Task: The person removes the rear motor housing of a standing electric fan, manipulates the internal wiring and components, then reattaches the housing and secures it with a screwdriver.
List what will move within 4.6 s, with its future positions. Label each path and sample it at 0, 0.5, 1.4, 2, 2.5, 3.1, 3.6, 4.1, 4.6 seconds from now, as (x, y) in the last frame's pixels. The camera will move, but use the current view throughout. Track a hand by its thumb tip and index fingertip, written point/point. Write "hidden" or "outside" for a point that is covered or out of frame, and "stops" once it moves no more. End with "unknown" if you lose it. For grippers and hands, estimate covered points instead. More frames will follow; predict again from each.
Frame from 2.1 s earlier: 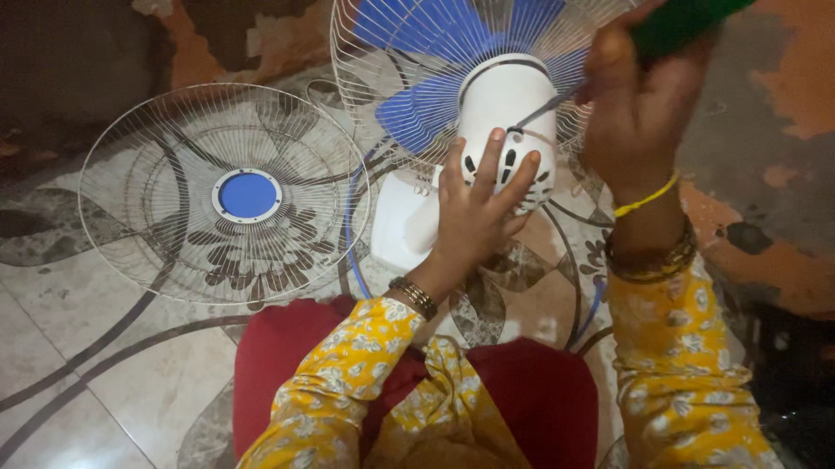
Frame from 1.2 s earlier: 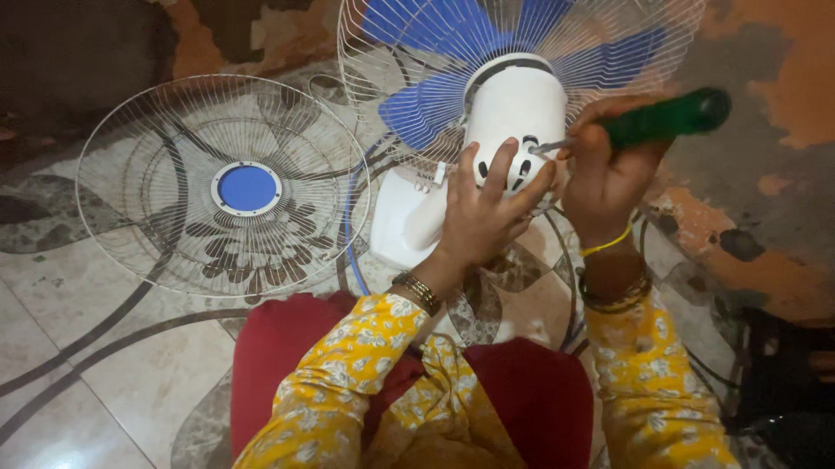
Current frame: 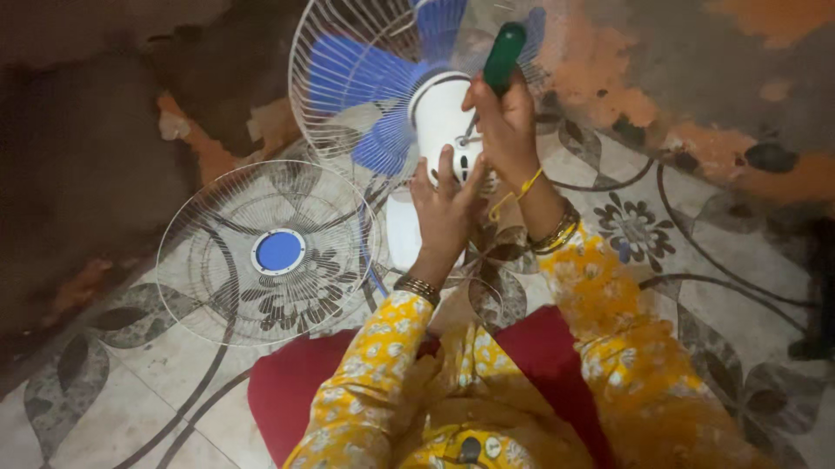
green-handled screwdriver: (493, 78) (591, 192) hidden hidden (562, 292) (513, 240) (510, 239) (501, 245) (619, 248)
white electric fan with blue blades: (441, 99) (463, 116) (448, 131) (422, 177) (425, 167) (420, 157) (429, 151) (427, 152) (440, 148)
white vented motor housing: (449, 130) (470, 155) (461, 185) (467, 232) (478, 216) (471, 191) (473, 185) (466, 187) (479, 182)
left hand: (477, 194)/(480, 160) (466, 191)/(440, 152) (460, 242)/(451, 223) (446, 268)/(442, 249) (437, 255)/(471, 252) (450, 242)/(476, 233) (420, 228)/(419, 241) (444, 212)/(399, 194) (522, 240)/(509, 175)
right hand: (476, 82)/(478, 81) (624, 189)/(613, 181) (459, 233)/(450, 242) (519, 225)/(508, 232) (516, 296)/(547, 250) (474, 251)/(549, 190) (472, 248)/(540, 191) (465, 247)/(537, 197) (576, 228)/(612, 219)

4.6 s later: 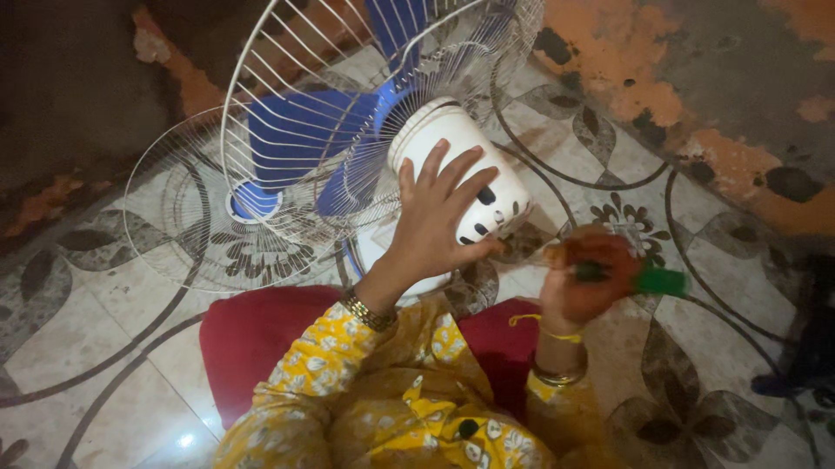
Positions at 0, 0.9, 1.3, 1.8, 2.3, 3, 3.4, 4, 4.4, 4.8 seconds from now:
green-handled screwdriver: (607, 275) (551, 310) (549, 289) (591, 256) (459, 242) (456, 236) (460, 253) (603, 250) (662, 175) (626, 174)
white electric fan with blue blades: (416, 130) (417, 128) (412, 128) (413, 120) (420, 110) (429, 104) (436, 111) (442, 116) (435, 115) (428, 114)
white vented motor housing: (458, 176) (463, 178) (458, 179) (452, 168) (446, 166) (432, 161) (396, 158) stops
left hand: (497, 249)/(493, 173) (496, 247)/(492, 192) (491, 248)/(484, 189) (488, 229)/(437, 164) (400, 190)/(390, 167) (431, 227)/(401, 171) (405, 220)/(305, 156) (402, 210)/(319, 145) (406, 212)/(320, 151) (416, 209)/(325, 163)
right hand: (563, 243)/(607, 238) (558, 321)/(527, 271) (564, 316)/(540, 264) (572, 227)/(573, 217) (420, 241)/(522, 197) (439, 234)/(480, 174) (427, 241)/(421, 218) (595, 208)/(580, 192) (643, 158)/(630, 160) (615, 152)/(606, 136)

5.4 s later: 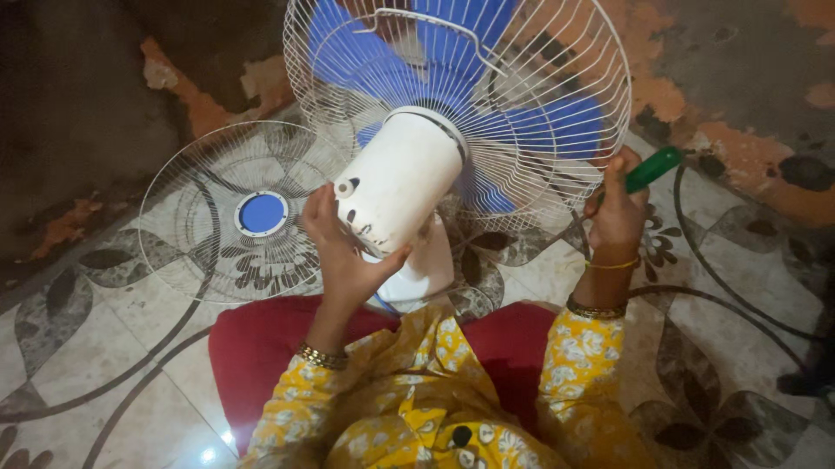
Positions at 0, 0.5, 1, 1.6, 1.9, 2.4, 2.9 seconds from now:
green-handled screwdriver: (634, 180) (639, 177) (637, 185) (646, 193) (643, 191) (637, 192) (611, 176)
white electric fan with blue blades: (432, 130) (432, 125) (433, 126) (442, 132) (443, 130) (440, 128) (435, 113)
white vented motor housing: (398, 181) (396, 178) (403, 178) (406, 170) (404, 173) (403, 175) (428, 175)
left hand: (408, 245)/(326, 185) (405, 242)/(321, 182) (416, 234)/(338, 183) (405, 235)/(339, 157) (405, 239)/(332, 170) (405, 244)/(333, 176) (463, 252)/(387, 206)
right hand: (621, 157)/(611, 144) (624, 153)/(618, 144) (625, 163)/(617, 157) (629, 172)/(623, 165) (629, 167)/(622, 167) (624, 166)/(611, 161) (586, 155)/(605, 139)

